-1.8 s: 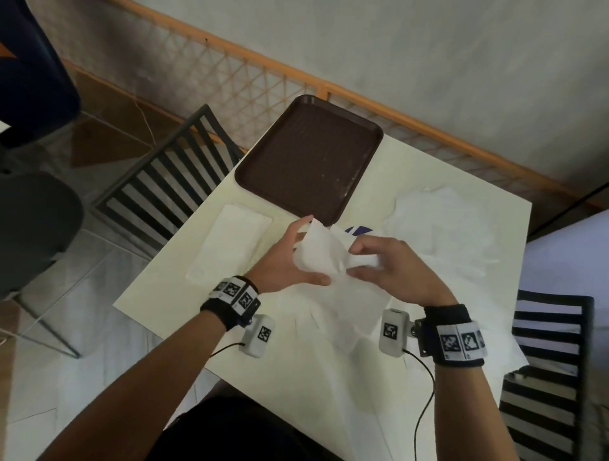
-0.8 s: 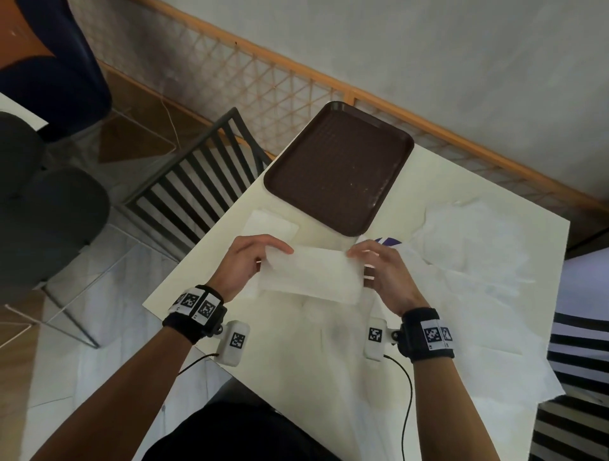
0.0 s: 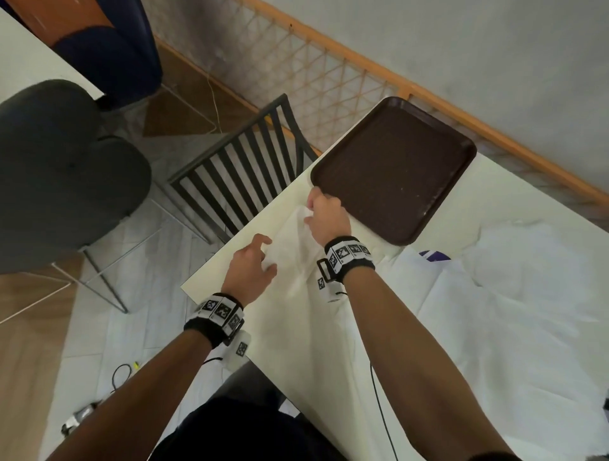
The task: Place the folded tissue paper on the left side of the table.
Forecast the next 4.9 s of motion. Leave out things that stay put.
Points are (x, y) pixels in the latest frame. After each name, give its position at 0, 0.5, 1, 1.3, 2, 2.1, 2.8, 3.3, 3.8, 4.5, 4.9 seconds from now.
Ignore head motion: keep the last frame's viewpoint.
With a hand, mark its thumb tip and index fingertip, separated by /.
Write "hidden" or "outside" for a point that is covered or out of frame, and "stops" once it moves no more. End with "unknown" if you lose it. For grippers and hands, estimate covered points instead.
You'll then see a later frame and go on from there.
white tissue paper: (290, 242) (301, 252) (301, 252) (301, 252) (301, 252) (301, 252) (301, 252) (301, 252) hidden hidden hidden
white tissue paper: hidden (391, 289) (404, 293) (422, 309) (473, 330) (498, 327) (455, 279) (342, 247) (291, 247) (355, 275) (355, 275)
white tissue paper: hidden hidden hidden hidden hidden hidden hidden hidden hidden (398, 291) (437, 273)
left hand: (274, 267)/(271, 245) (369, 313)/(371, 297) (384, 328)/(370, 310) (392, 314)/(372, 270) (400, 268)/(397, 245) (391, 255)/(397, 235) (380, 273)/(377, 256) (297, 239)/(294, 250) (270, 259)/(260, 255) (381, 321)/(360, 277) (432, 279)/(426, 263)
right hand: (306, 218)/(312, 205) (415, 267)/(430, 257) (427, 288)/(438, 279) (435, 287)/(454, 294) (476, 286)/(480, 274) (495, 279)/(507, 265) (440, 284)/(448, 271) (352, 216)/(361, 200) (308, 219)/(313, 208) (424, 286)/(435, 274) (438, 274)/(450, 263)

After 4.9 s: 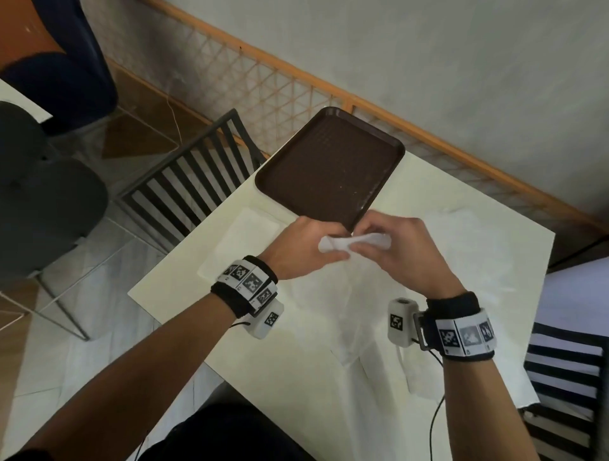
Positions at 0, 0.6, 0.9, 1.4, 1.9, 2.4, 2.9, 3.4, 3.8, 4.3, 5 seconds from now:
white tissue paper: (350, 249) (309, 253) (318, 275) (308, 252) (287, 256) (258, 254) (236, 242) stops
white tissue paper: hidden hidden hidden hidden hidden hidden hidden hidden (338, 261) (351, 274) (287, 277)
left hand: (349, 256)/(346, 244) (279, 220)/(272, 225) (280, 251)/(263, 268) (264, 251)/(261, 258) (236, 233)/(258, 220) (205, 255)/(227, 253) (216, 257)/(221, 254) (237, 259)/(240, 250) (331, 284)/(317, 251) (320, 254)/(333, 246) (276, 259)/(277, 252)
right hand: (350, 250)/(358, 238) (348, 247)/(360, 254) (367, 268)/(377, 288) (320, 274)/(351, 229) (328, 249)/(319, 237) (292, 242)/(297, 233) (246, 216)/(250, 208) (289, 223)/(290, 216) (351, 299)/(370, 263) (368, 296)/(376, 273) (319, 282)/(322, 275)

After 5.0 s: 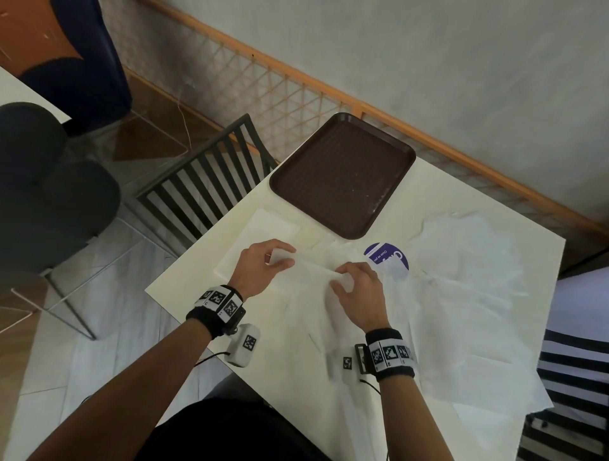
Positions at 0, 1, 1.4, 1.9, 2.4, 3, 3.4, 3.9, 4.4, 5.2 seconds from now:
white tissue paper: (312, 272) (238, 233) (252, 243) (252, 243) (252, 243) (252, 243) (252, 243) (252, 243) (252, 243) hidden
white tissue paper: hidden hidden hidden (330, 260) (329, 270) (350, 266) (335, 232) (299, 233) (254, 243) (259, 238)
left hand: (292, 258)/(293, 251) (224, 261)/(220, 268) (294, 266)/(287, 256) (312, 279)/(306, 253) (304, 277)/(300, 273) (347, 263)/(342, 253) (319, 213)/(316, 220) (260, 217)/(270, 207) (229, 236)/(230, 248) (258, 263)/(256, 261)
right hand: (333, 283)/(336, 275) (269, 219)/(275, 213) (315, 247)/(322, 233) (340, 268)/(348, 246) (350, 260)/(353, 260) (360, 242)/(368, 246) (367, 250)/(374, 247) (344, 238)/(348, 236) (287, 229)/(290, 221) (301, 231)/(305, 230)

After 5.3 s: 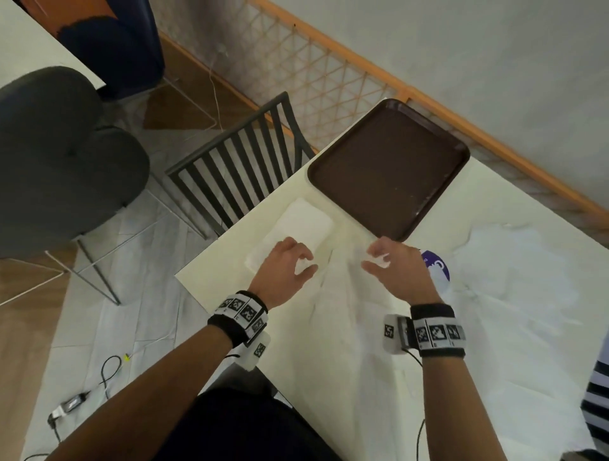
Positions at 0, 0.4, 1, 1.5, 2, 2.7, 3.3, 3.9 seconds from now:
white tissue paper: hidden (367, 277) (386, 282) (388, 293) (380, 287) (387, 286) (372, 283) (361, 275)
left hand: (315, 268)/(310, 262) (351, 290)/(341, 271) (384, 287)/(386, 235) (348, 305)/(354, 295) (350, 275)/(345, 265) (343, 266)/(346, 253) (343, 286)/(354, 262) (323, 250)/(323, 251)
right hand: (361, 263)/(370, 255) (381, 296)/(394, 268) (409, 271)/(432, 279) (431, 335)/(419, 322) (410, 305)/(422, 300) (436, 315)/(440, 315) (380, 315)/(395, 293) (405, 301)/(408, 295)

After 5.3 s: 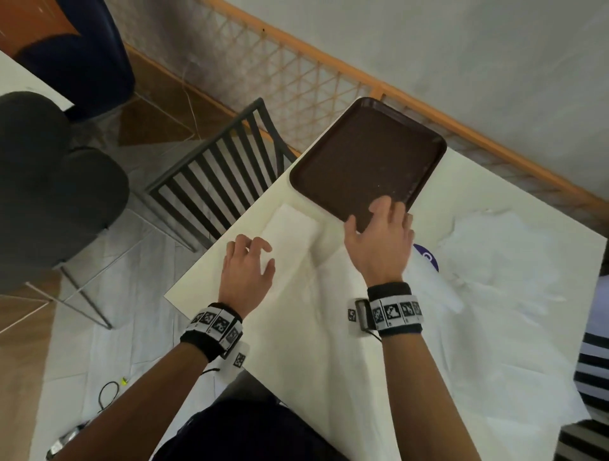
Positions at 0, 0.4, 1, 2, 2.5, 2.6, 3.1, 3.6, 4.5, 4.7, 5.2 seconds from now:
white tissue paper: hidden (418, 268) (431, 313) (361, 300) (280, 254) (278, 254) (287, 261) stops
white tissue paper: hidden hidden hidden hidden hidden hidden (358, 282) (373, 286) (405, 315) (404, 307) (374, 306)
left hand: (269, 265)/(266, 251) (379, 273)/(366, 254) (377, 273)/(390, 264) (297, 260)/(313, 278) (265, 271)/(263, 266) (265, 274)/(261, 268) (343, 273)/(325, 254) (345, 274)/(335, 264) (355, 256)/(362, 245) (363, 267)/(372, 259) (339, 263)/(340, 252)
right hand: (353, 219)/(373, 210) (438, 261)/(433, 253) (430, 293)/(436, 280) (391, 265)/(383, 258) (304, 221)/(303, 219) (302, 224)/(300, 222) (381, 278)/(401, 267) (402, 297)/(417, 298) (424, 291)/(442, 257) (387, 297)/(399, 268) (357, 273)/(361, 270)

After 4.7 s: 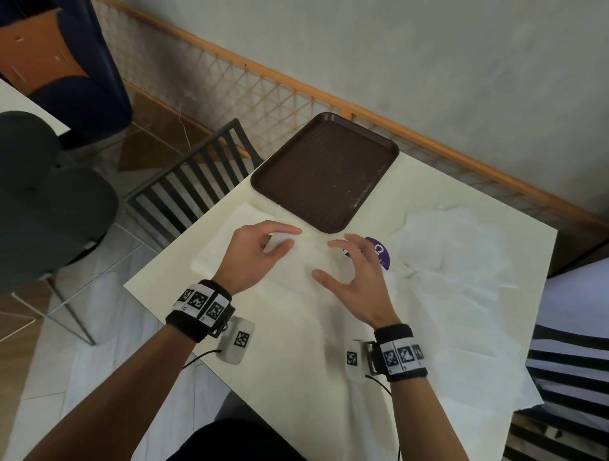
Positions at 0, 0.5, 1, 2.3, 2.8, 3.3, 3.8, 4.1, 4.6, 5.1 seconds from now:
white tissue paper: (306, 261) (270, 255) (216, 223) (234, 229) (234, 229) (234, 229) (234, 229) (234, 229) hidden hidden
white tissue paper: hidden hidden hidden (336, 281) (337, 283) (341, 282) (326, 264) (305, 262) (234, 237) (233, 238)
left hand: (291, 242)/(299, 233) (268, 237)/(269, 229) (199, 239)/(195, 240) (324, 275)/(317, 269) (315, 262)/(298, 271) (329, 253)/(340, 252) (288, 240)/(298, 240) (255, 246)/(275, 249) (218, 252)/(212, 252) (222, 263)/(207, 264)
right hand: (316, 270)/(330, 246) (292, 251)/(296, 249) (270, 214)/(274, 196) (358, 278)/(363, 268) (359, 287)/(371, 268) (343, 285)/(380, 231) (360, 267)/(367, 260) (349, 250)/(347, 246) (249, 210)/(253, 205) (263, 228)/(274, 224)

